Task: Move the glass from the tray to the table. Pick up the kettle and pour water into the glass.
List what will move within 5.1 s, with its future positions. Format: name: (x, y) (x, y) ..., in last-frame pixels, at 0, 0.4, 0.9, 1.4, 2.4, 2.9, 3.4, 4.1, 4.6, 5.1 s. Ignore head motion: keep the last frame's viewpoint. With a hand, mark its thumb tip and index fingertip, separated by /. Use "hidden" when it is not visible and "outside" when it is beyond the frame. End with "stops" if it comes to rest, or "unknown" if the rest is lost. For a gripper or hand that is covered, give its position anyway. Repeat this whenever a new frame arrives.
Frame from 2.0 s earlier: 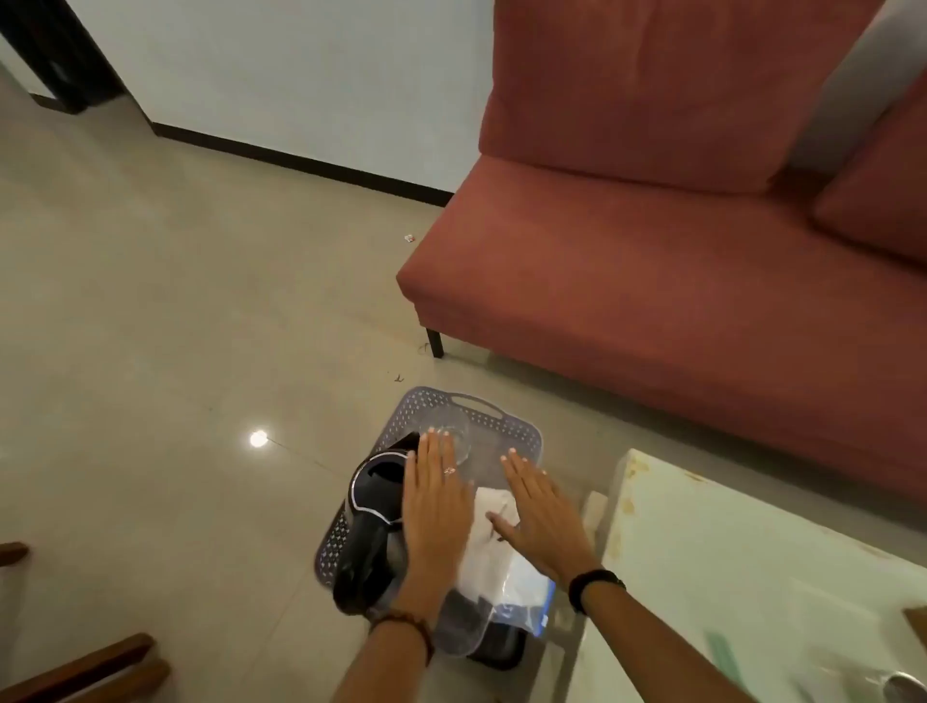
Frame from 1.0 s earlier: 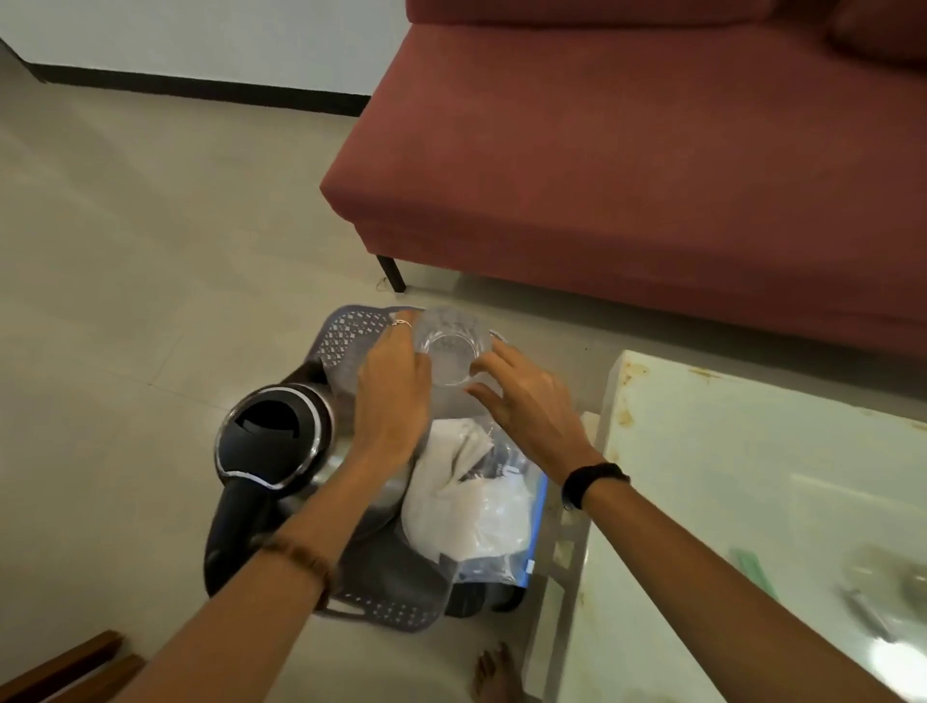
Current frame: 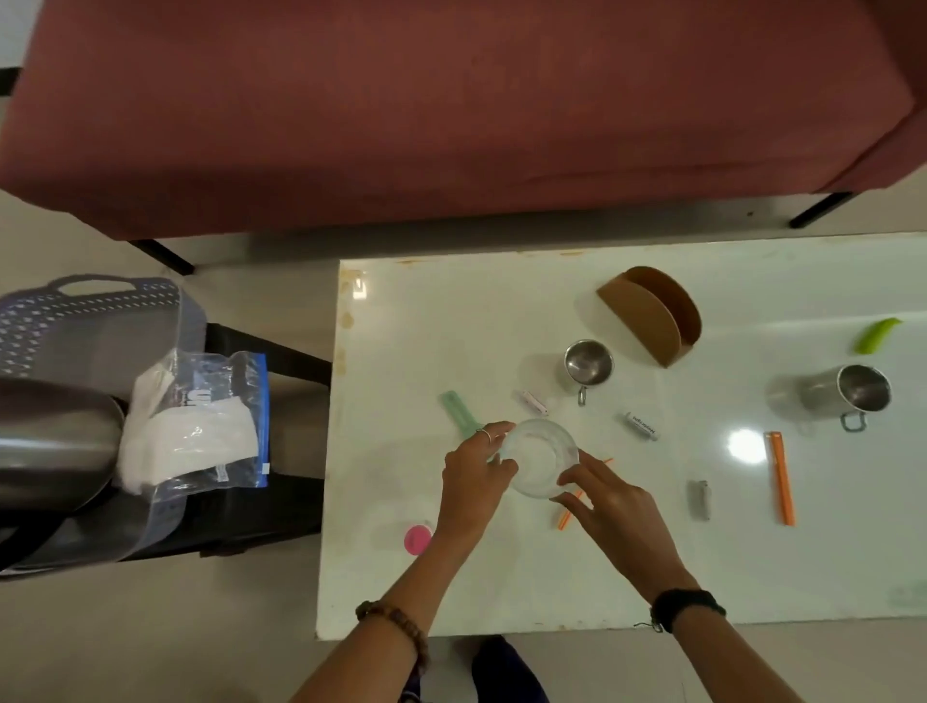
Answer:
steel electric kettle: (51, 446) (51, 446) (51, 446) (51, 446) (74, 406) outside (278, 392) (660, 540) (672, 543) (668, 542)
left hand: (508, 468)/(514, 429) (516, 465)/(518, 430) (514, 467)/(518, 431) (303, 511)/(300, 484) outside outside (221, 557)/(205, 527) (578, 510)/(502, 430) (574, 494)/(524, 425) (568, 496)/(528, 424)
right hand: (556, 507)/(567, 493) (560, 498)/(570, 488) (559, 498)/(559, 476) (336, 514)/(322, 485) outside outside outside/(182, 655) (724, 641)/outside (687, 560)/(756, 643) (645, 539)/(692, 594)

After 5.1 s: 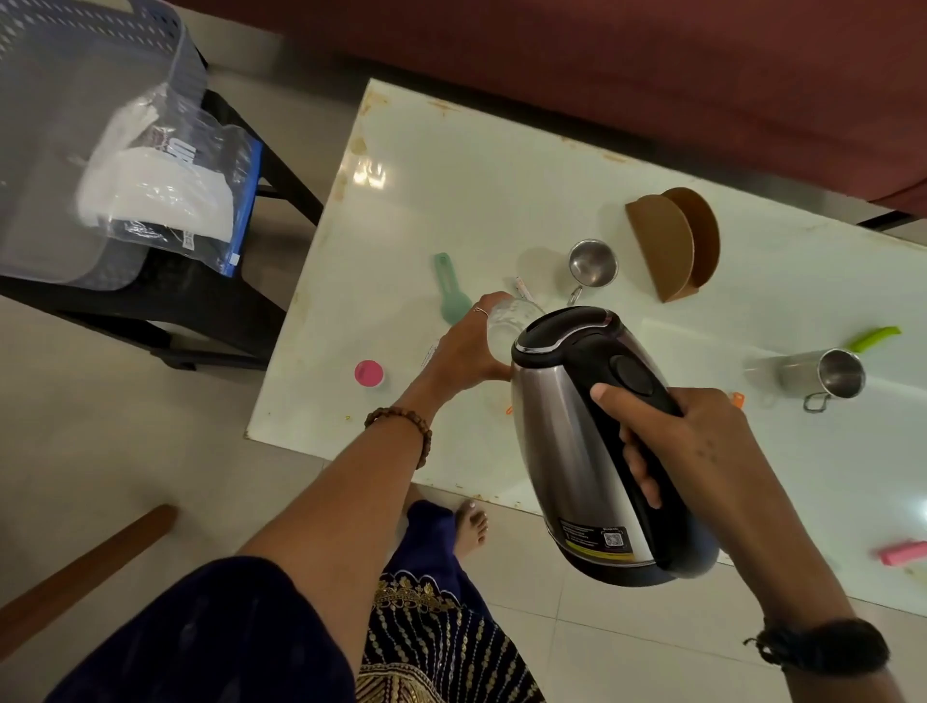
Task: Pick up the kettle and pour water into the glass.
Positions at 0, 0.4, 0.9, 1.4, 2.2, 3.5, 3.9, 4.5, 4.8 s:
steel electric kettle: (605, 442) (606, 461) (628, 470) (636, 469) (632, 480) (617, 481) (629, 485) stops
right hand: (598, 385)/(624, 440) (585, 395)/(611, 450) (612, 402)/(642, 466) (618, 401)/(653, 467) (616, 408)/(647, 476) (602, 412)/(637, 487) (610, 411)/(646, 482) (598, 406)/(629, 464) (599, 408)/(629, 472)

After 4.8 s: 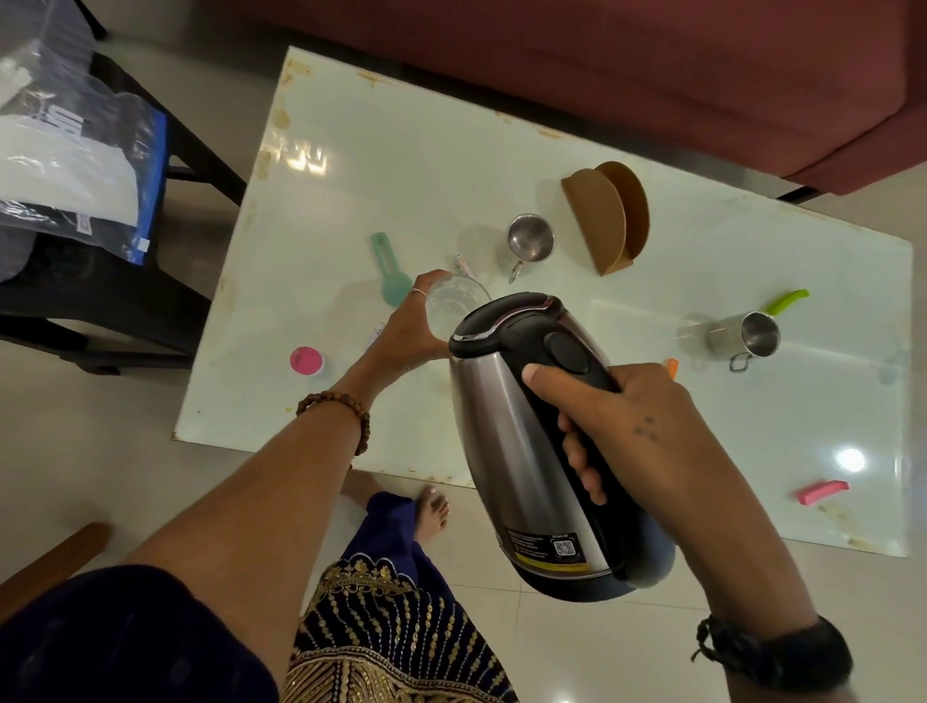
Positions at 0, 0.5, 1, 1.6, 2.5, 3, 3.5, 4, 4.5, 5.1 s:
clear drinking glass: (455, 307) (456, 308) (456, 308) (456, 308) (455, 308) (451, 307) (480, 324) (509, 340) stops
steel electric kettle: (555, 442) (565, 441) (569, 443) (563, 439) (560, 437) (549, 413) (509, 329) outside outside outside
left hand: (474, 348)/(448, 277) (472, 350)/(448, 277) (473, 351)/(448, 276) (472, 347)/(448, 276) (466, 348)/(447, 277) (474, 355)/(448, 279) (408, 325)/(392, 276) outside outside outside
right hand: (529, 372)/(559, 433) (550, 372)/(576, 442) (549, 370)/(575, 443) (532, 366)/(566, 421) (526, 358)/(561, 414) (552, 377)/(575, 445) (540, 439)/(561, 519) outside outside outside

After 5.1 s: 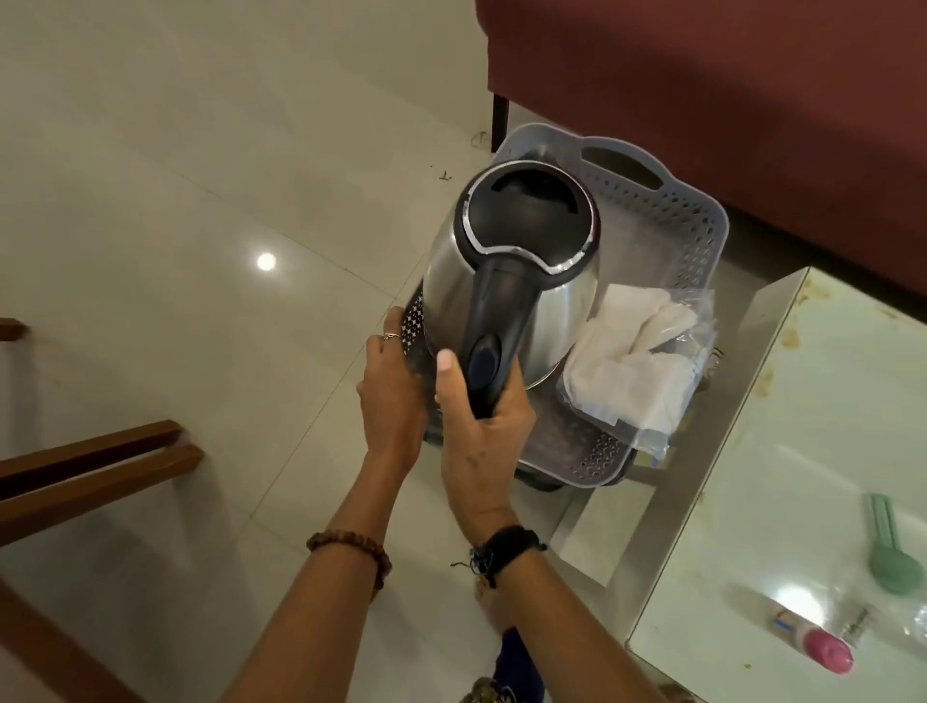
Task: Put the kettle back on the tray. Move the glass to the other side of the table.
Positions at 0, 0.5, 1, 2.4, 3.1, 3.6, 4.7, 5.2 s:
clear drinking glass: (901, 616) (901, 616) (901, 616) outside outside outside outside outside
steel electric kettle: (510, 283) (487, 286) stops
left hand: (425, 343)/(401, 306) (433, 399)/(400, 351) (863, 689)/(892, 681) outside outside outside outside outside
right hand: (433, 356)/(443, 337) (464, 421)/(493, 384) outside outside outside outside outside outside

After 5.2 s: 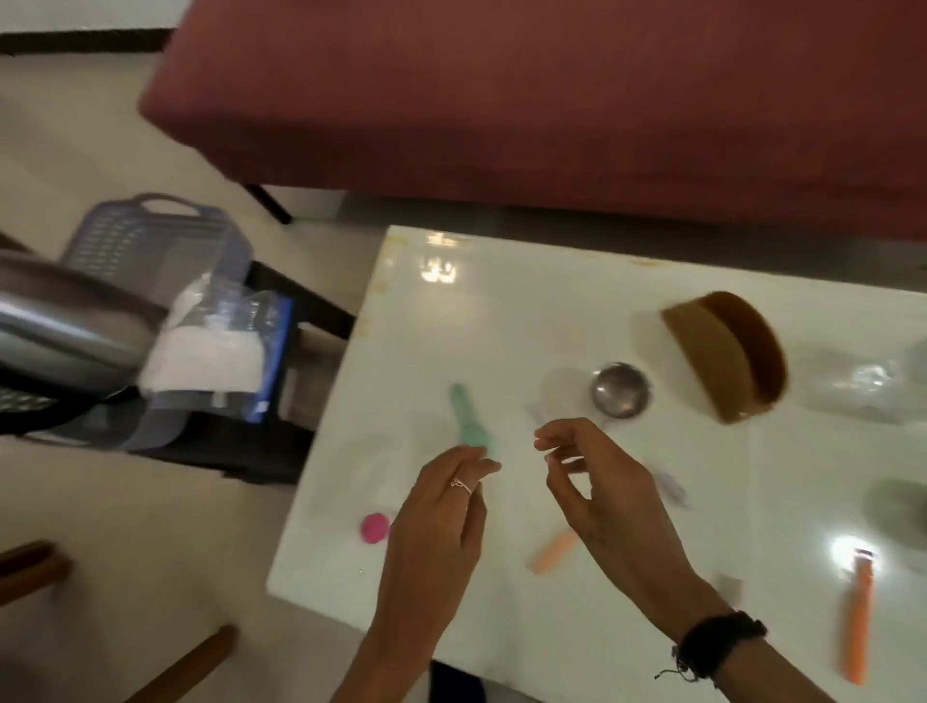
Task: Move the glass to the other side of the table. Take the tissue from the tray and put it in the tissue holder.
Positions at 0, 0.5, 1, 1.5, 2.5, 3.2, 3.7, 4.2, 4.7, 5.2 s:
clear zip bag of tissues with blue seal: (217, 351) (217, 351) (212, 331) (350, 368) (559, 593) (480, 537) (519, 520) (503, 523) (514, 522) (510, 540)
left hand: (477, 487)/(494, 464) (171, 455)/(142, 390) (122, 377)/(115, 345) (182, 368)/(200, 353) (488, 489)/(500, 499) (415, 434)/(423, 438) (510, 485)/(477, 492) (565, 534)/(566, 524) (577, 522)/(592, 517) (580, 538)/(583, 547)
right hand: (545, 461)/(530, 447) (186, 432)/(166, 365) (154, 401)/(147, 331) (251, 486)/(230, 375) (497, 547)/(499, 536) (530, 587)/(545, 605) (551, 551)/(546, 535) (547, 544)/(545, 545) (577, 540)/(575, 536) (612, 539)/(618, 527)

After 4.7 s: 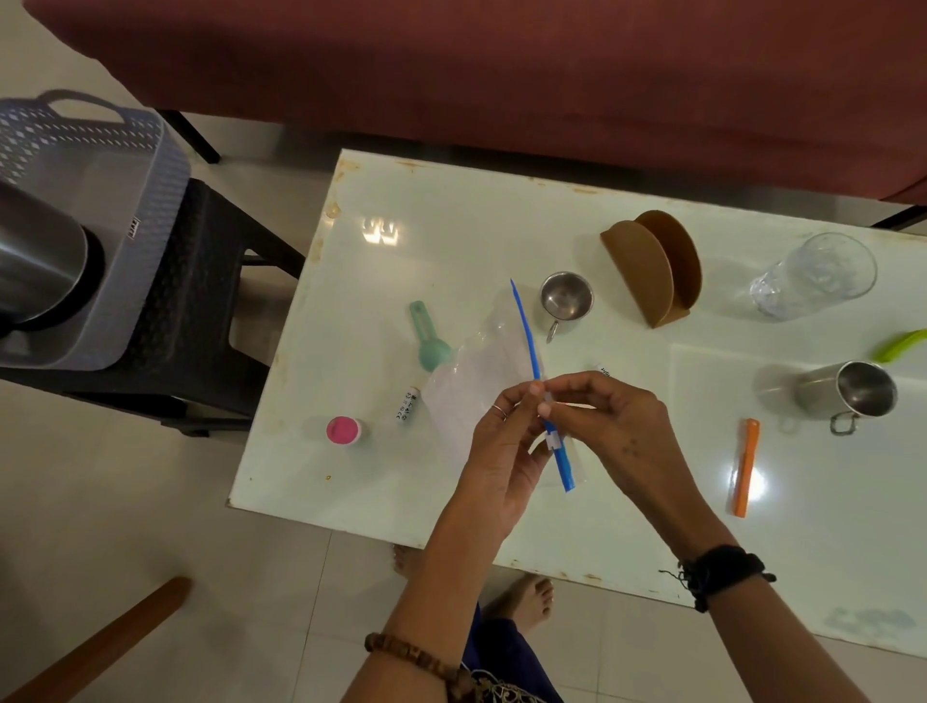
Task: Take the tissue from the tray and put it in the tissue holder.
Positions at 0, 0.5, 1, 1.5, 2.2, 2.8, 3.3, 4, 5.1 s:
clear zip bag of tissues with blue seal: (485, 391) (483, 406) (492, 413) (503, 425) (516, 432) stops
white tissue: hidden hidden (548, 403) (572, 411) (644, 375) (650, 381) (611, 385) (615, 388) (607, 446)
left hand: (539, 386)/(552, 383) (542, 401)/(546, 404) (546, 416)/(548, 411) (530, 437)/(496, 400) (625, 359)/(661, 367) (598, 352)/(646, 330) (580, 378)/(607, 361) (601, 395)/(615, 360) (550, 362)/(579, 375)
right hand: (541, 396)/(540, 390) (569, 397)/(574, 385) (546, 397)/(558, 399) (595, 388)/(611, 394) (636, 394)/(646, 358) (640, 372)/(628, 354) (651, 364)/(628, 343) (652, 353)/(639, 361) (668, 375)/(655, 366)

